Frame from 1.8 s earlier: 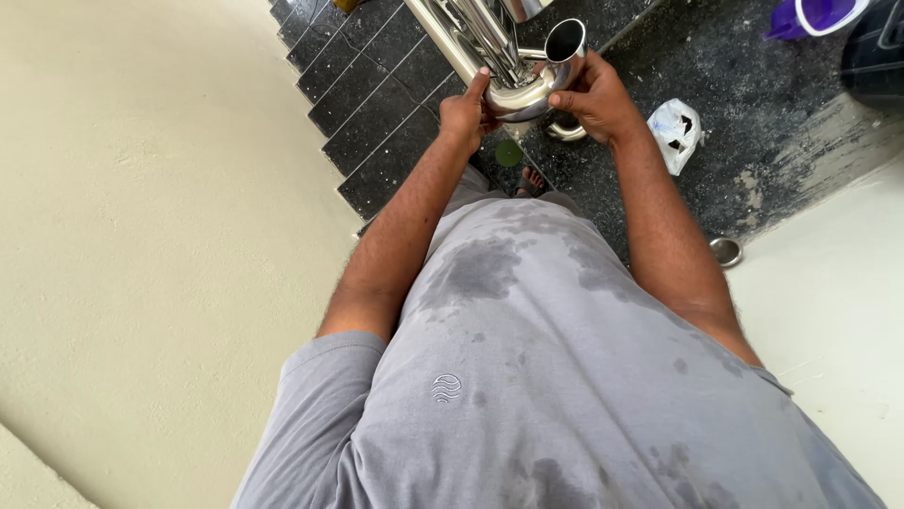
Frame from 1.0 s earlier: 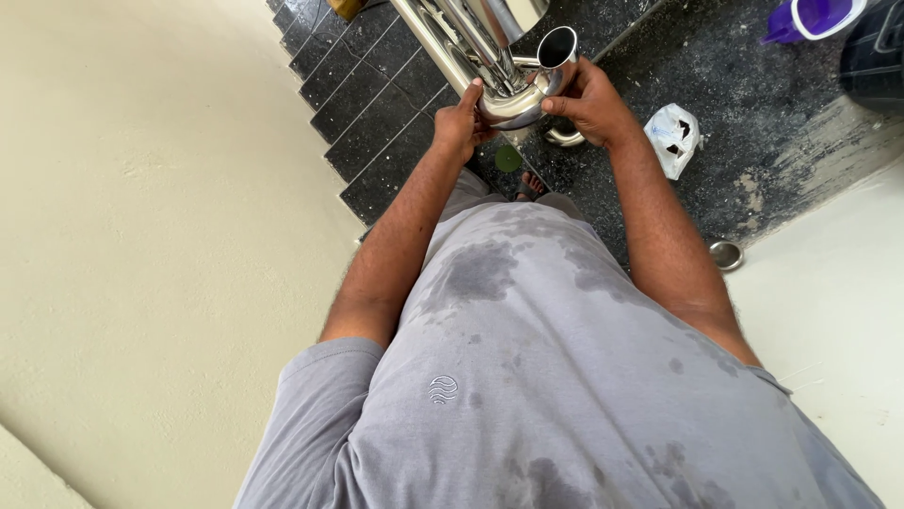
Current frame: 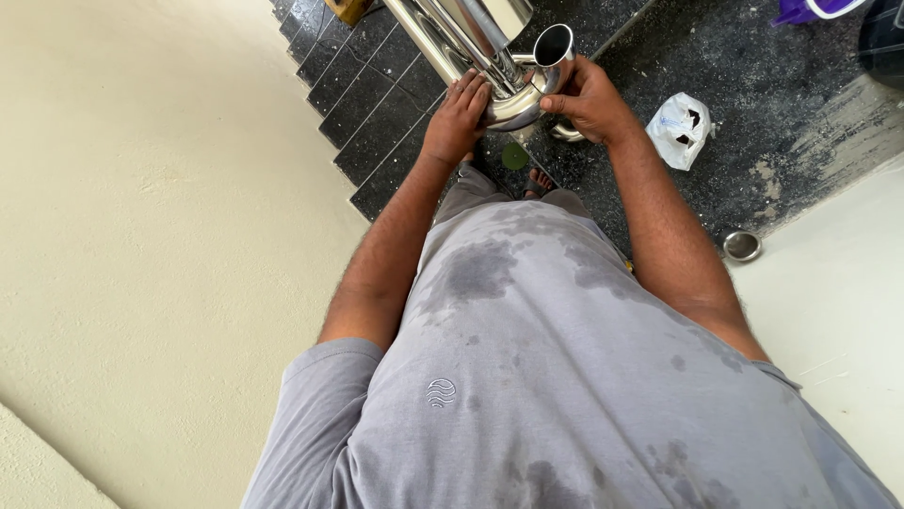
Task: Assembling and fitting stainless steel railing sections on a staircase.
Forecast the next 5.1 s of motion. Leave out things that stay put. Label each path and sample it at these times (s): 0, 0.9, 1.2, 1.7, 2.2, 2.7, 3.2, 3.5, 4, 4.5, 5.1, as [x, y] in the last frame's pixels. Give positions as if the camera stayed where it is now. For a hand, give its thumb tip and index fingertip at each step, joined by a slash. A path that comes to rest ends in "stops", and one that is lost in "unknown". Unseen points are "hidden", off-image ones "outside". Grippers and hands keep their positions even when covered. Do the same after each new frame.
stainless steel pipe elbow: [511, 112] [512, 112] [513, 114] [464, 146] [474, 165] [478, 168] [480, 170] [481, 173] [477, 164] [472, 148] [520, 107]
stainless steel pipe elbow: [554, 62] [565, 64] [562, 63] [553, 52] [564, 42] [552, 44] [548, 46] [546, 47] [536, 48] [531, 49] [546, 50]
left hand: [484, 122]/[490, 81] [487, 124]/[492, 82] [490, 126]/[496, 84] [442, 159]/[437, 127] [452, 193]/[449, 157] [455, 195]/[454, 160] [456, 197]/[456, 161] [459, 199]/[458, 162] [471, 198]/[463, 158] [472, 206]/[494, 156] [552, 144]/[516, 59]
right hand: [540, 104]/[542, 63] [552, 105]/[559, 75] [547, 104]/[551, 73] [544, 103]/[548, 6] [587, 30]/outside [558, 18]/outside [556, 13]/outside [553, 11]/outside [545, 8]/outside [541, 8]/outside [558, 5]/outside

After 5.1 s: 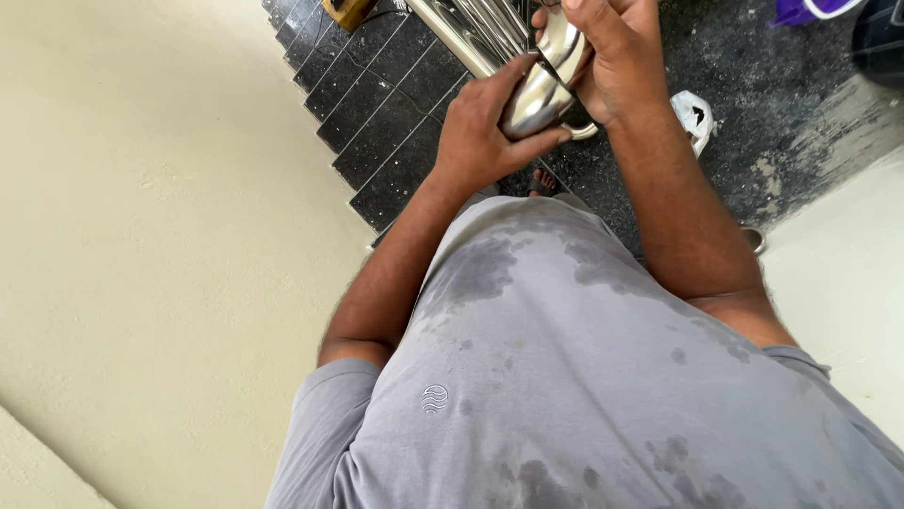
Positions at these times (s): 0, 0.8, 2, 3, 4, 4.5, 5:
stainless steel pipe elbow: [534, 105] [520, 90] [521, 80] [522, 80] [517, 102] [516, 100] [516, 110]
stainless steel pipe elbow: [562, 45] [556, 40] [552, 41] [555, 40] [547, 48] stops
left hand: [567, 141]/[530, 55] [554, 94]/[530, 65] [560, 83]/[536, 54] [566, 92]/[536, 66] [525, 53]/[523, 73] [524, 50]/[524, 65] [535, 61]/[530, 65]
right hand: outside [568, 0]/outside [558, 6]/[552, 1] outside [567, 3]/[554, 13] stops

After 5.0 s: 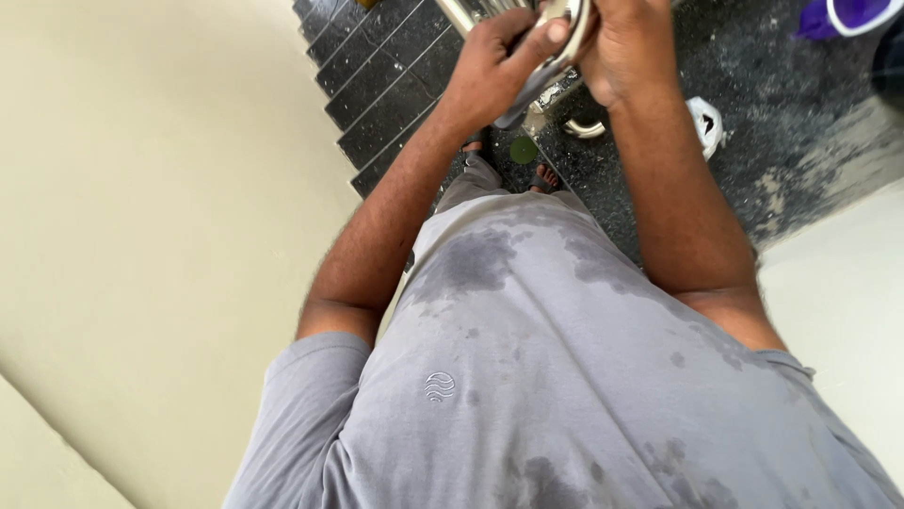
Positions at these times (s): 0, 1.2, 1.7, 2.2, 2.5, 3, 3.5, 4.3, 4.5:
stainless steel pipe elbow: [531, 85] [544, 55] [539, 84] [543, 89] [548, 82] [558, 68] [563, 49] [549, 113] [555, 144]
stainless steel pipe elbow: [568, 23] [572, 14] [576, 23] [580, 32] [578, 26] [584, 16] [582, 7] [580, 32] [593, 53]
left hand: [556, 33]/[549, 41] [580, 48]/[550, 61] [570, 38]/[561, 37] [556, 20]/[567, 46] [552, 14]/[566, 34] [548, 12]/[555, 47] [602, 51]/[565, 46] [589, 73]/[560, 69] [594, 99]/[557, 73]

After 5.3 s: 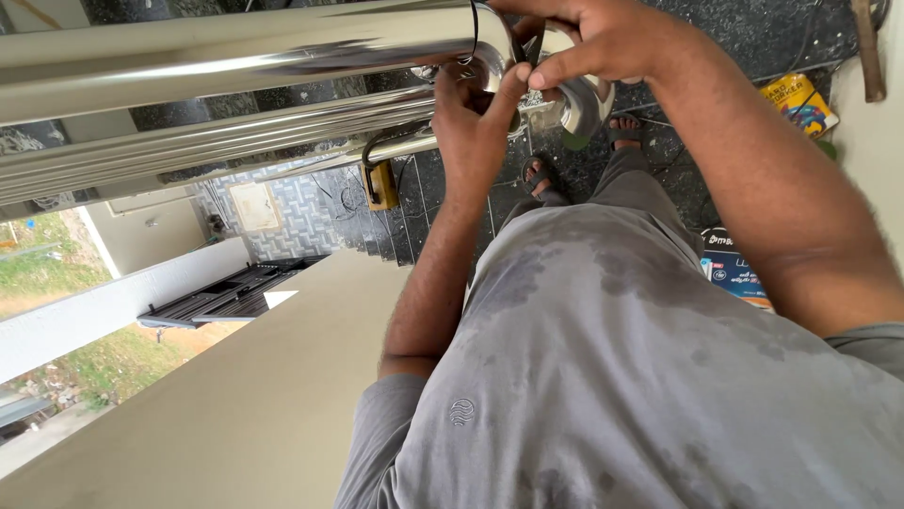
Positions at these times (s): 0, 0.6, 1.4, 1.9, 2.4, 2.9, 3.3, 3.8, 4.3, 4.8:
stainless steel pipe elbow: [583, 93] [596, 78] [542, 110] [573, 73] [587, 66] [589, 61] [583, 57] [589, 54] [591, 56] [580, 59]
stainless steel pipe elbow: [493, 40] [509, 47] [539, 40] [568, 9] outside outside [575, 2] [583, 9] outside outside
left hand: [522, 75]/[481, 70] [504, 49]/[482, 48] [521, 30]/[509, 23] outside outside [545, 28]/outside [540, 27]/outside [551, 15]/outside [550, 16]/outside [532, 14]/outside
right hand: [534, 83]/[495, 8] [561, 45]/[545, 20] [526, 165]/[540, 76] [546, 132]/[575, 32] [557, 125]/[591, 17] [563, 116]/[594, 11] [564, 114]/[589, 17] [567, 110]/[595, 19] [567, 112]/[597, 15] [554, 122]/[584, 13]

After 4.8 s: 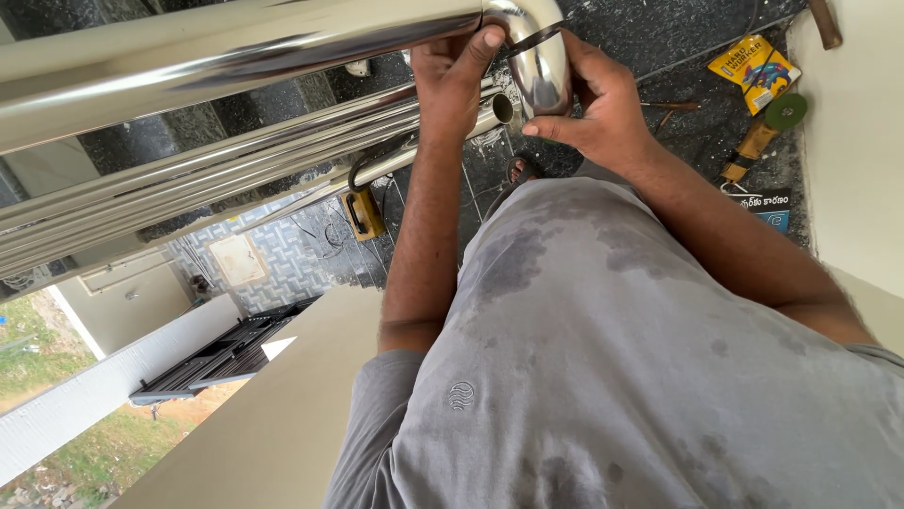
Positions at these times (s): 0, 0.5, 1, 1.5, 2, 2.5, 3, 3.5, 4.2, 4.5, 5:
stainless steel pipe elbow: [542, 76] [544, 80] [538, 84] [542, 81] [545, 82] [539, 88] [540, 92] stops
stainless steel pipe elbow: [527, 17] [525, 20] [518, 23] [525, 21] [528, 24] [526, 26] [529, 29] [528, 31] [526, 35] [527, 40] [529, 43]
left hand: [495, 38]/[480, 14] [486, 40]/[470, 10] [479, 44]/[464, 16] [484, 43]/[471, 16] [494, 43]/[484, 21] [496, 50]/[487, 27] [492, 48]/[476, 15] [485, 51]/[464, 13] [483, 56]/[467, 23] [483, 59]/[470, 29] [486, 61]/[474, 37]
right hand: [524, 137]/[542, 33] [526, 138]/[544, 33] [521, 144]/[541, 45] [524, 135]/[545, 36] [526, 133]/[545, 37] [521, 143]/[542, 41] [522, 150]/[545, 44] [523, 148]/[543, 49] [520, 144]/[549, 61] stops

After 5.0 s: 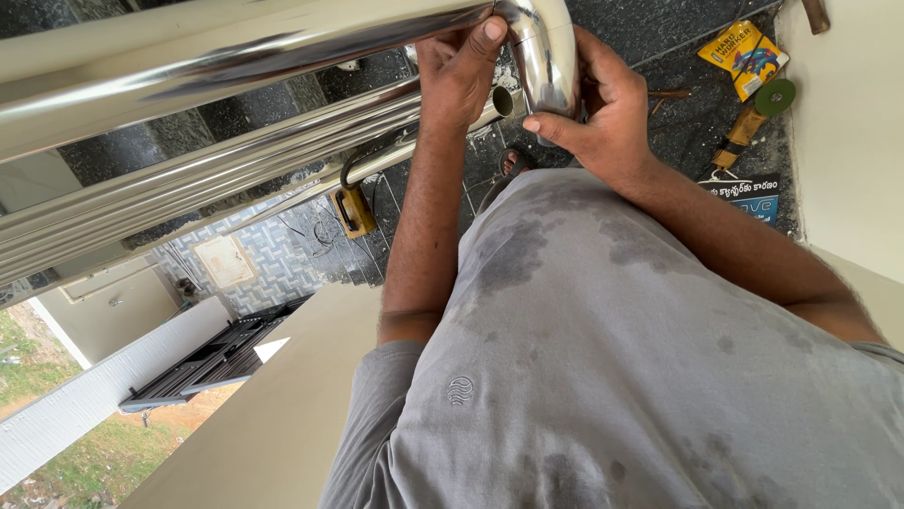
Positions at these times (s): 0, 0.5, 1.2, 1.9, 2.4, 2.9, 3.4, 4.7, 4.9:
stainless steel pipe elbow: [549, 73] [559, 66] [572, 78] [575, 79] [579, 99] [564, 151] stops
stainless steel pipe elbow: [535, 13] [555, 15] [571, 24] [574, 25] [584, 33] [576, 70] stops
left hand: [489, 32]/[477, 5] [513, 20]/outside [534, 31]/[534, 22] [536, 33]/[537, 30] [538, 50]/[535, 34] [540, 101]/[541, 69] [544, 94]/[549, 54] [556, 131]/[561, 46] [557, 119]/[573, 64]
right hand: [525, 124]/[557, 31] [535, 120]/[567, 34] [548, 127]/[579, 44] [552, 130]/[585, 47] [549, 148]/[592, 63] [537, 199]/[595, 117] [531, 198]/[590, 121] stops

